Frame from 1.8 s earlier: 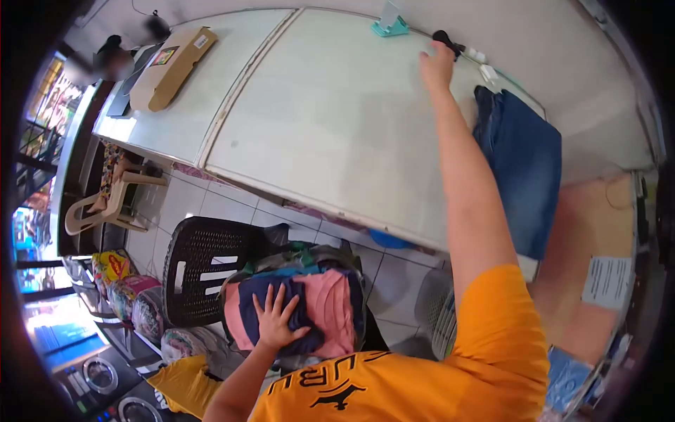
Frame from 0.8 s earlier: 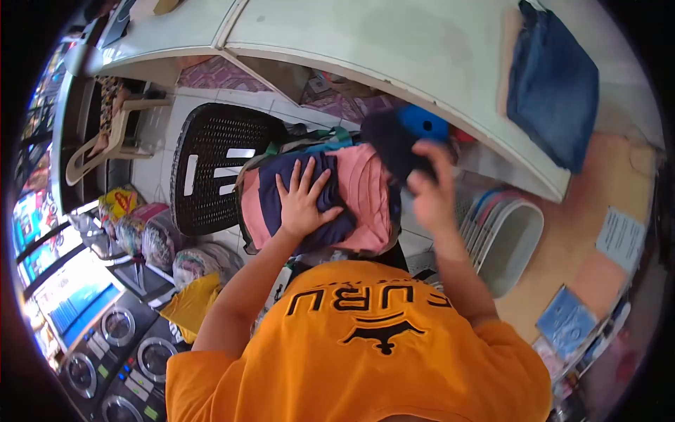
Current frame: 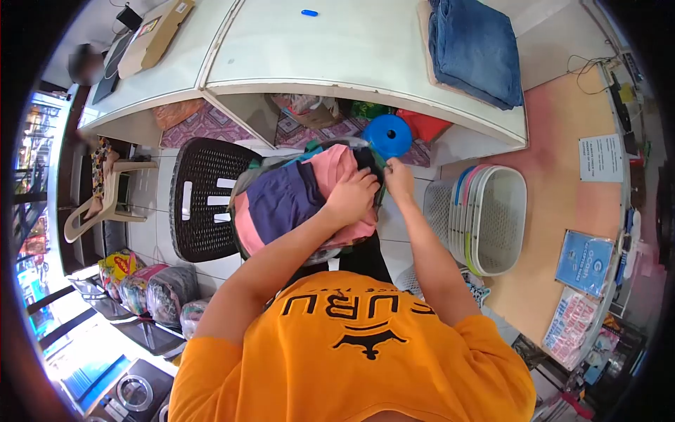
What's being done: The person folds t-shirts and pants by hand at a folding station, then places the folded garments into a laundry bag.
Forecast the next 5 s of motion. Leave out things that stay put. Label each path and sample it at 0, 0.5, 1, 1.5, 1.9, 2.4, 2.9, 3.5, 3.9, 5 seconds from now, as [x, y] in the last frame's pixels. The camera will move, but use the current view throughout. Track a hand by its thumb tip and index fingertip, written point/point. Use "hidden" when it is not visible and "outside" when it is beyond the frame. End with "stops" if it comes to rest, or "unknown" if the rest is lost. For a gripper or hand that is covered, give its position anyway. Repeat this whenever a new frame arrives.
folded blue jeans: [475, 51] [475, 51] [475, 51] [432, 50] [422, 58] [415, 55] [382, 83] [323, 65] [377, 42] [279, 151]
folded beige towel: [425, 42] hidden hidden hidden hidden [420, 100] [382, 123] [298, 181] [371, 94] [369, 57]
left hand: [364, 198]/[371, 183] [361, 193]/[356, 193] [451, 135]/[446, 130] [427, 19]/[404, 1] [428, 28]/[420, 13] [382, 20]/[375, 39] [308, 46]/[323, 64] [183, 75]/[220, 71] [324, 28]/[326, 41] [173, 192]/[193, 173]
right hand: [386, 169]/[389, 165] [380, 165]/[379, 165] [517, 70]/[523, 68] [504, 54]/[512, 38] [438, 28]/[438, 13] [481, 45]/[471, 58] [482, 87]/[462, 90] [449, 60]/[429, 67] [449, 33]/[443, 43] [433, 149]/[405, 130]

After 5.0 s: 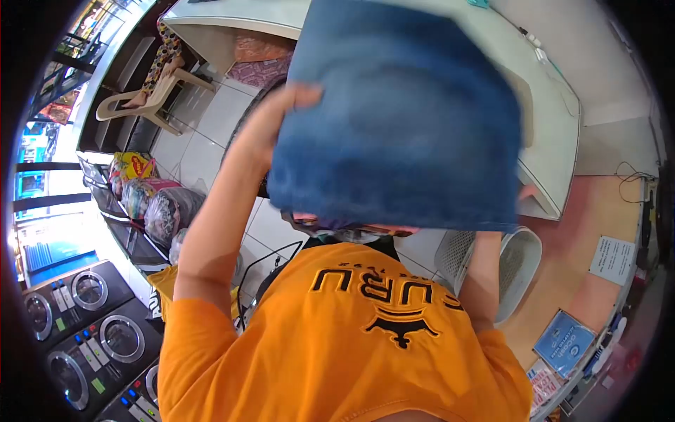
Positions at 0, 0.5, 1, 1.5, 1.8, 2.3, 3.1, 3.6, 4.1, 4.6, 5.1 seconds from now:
folded blue jeans: [399, 121] [356, 197] [368, 184] [418, 249] stops
folded beige towel: [522, 111] [522, 111] [522, 111] [480, 90] [477, 86] [409, 109] [357, 183] [368, 180] [387, 196] stops
green laundry bag with handles: [343, 230] [343, 230] [343, 230] [343, 230] [343, 230] [343, 174] [343, 129] [382, 106] [384, 176] [368, 259] [365, 248]
left hand: [324, 94]/[339, 93] [306, 181]/[286, 164] [366, 176]/[358, 151] [367, 175]/[359, 147] [368, 144]/[352, 113] [276, 89]/[311, 92] [329, 110]/[319, 114] [385, 122]/[386, 118] [385, 211]/[380, 198] [380, 214]/[369, 201] [375, 187]/[389, 175]
right hand: [509, 181]/[491, 157] [392, 195]/[410, 168] [367, 186]/[371, 159] [531, 111]/[537, 116] [524, 98]/[519, 98] [536, 92]/[503, 71] [333, 206]/[337, 172] [341, 191]/[347, 160] [432, 244]/[431, 242] [375, 301]/[372, 303] [339, 206]/[397, 208]

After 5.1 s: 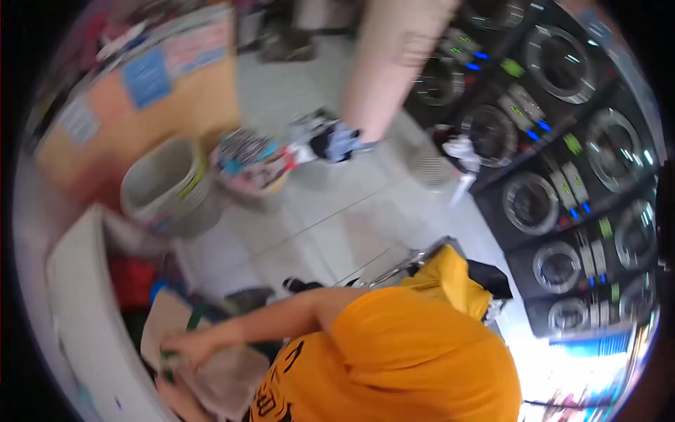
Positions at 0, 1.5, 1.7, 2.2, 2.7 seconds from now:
green laundry bag with handles: [190, 343] [179, 330] [168, 333] [165, 346] [168, 348]
left hand: [174, 367]/[164, 366] [178, 338]/[167, 331] [167, 343]/[152, 333] [167, 358]/[156, 347] [167, 355]/[162, 353]
right hand: [196, 377]/[164, 348] [186, 349]/[184, 345] [175, 346]/[171, 341] [160, 350]/[162, 351] [157, 338]/[161, 340]

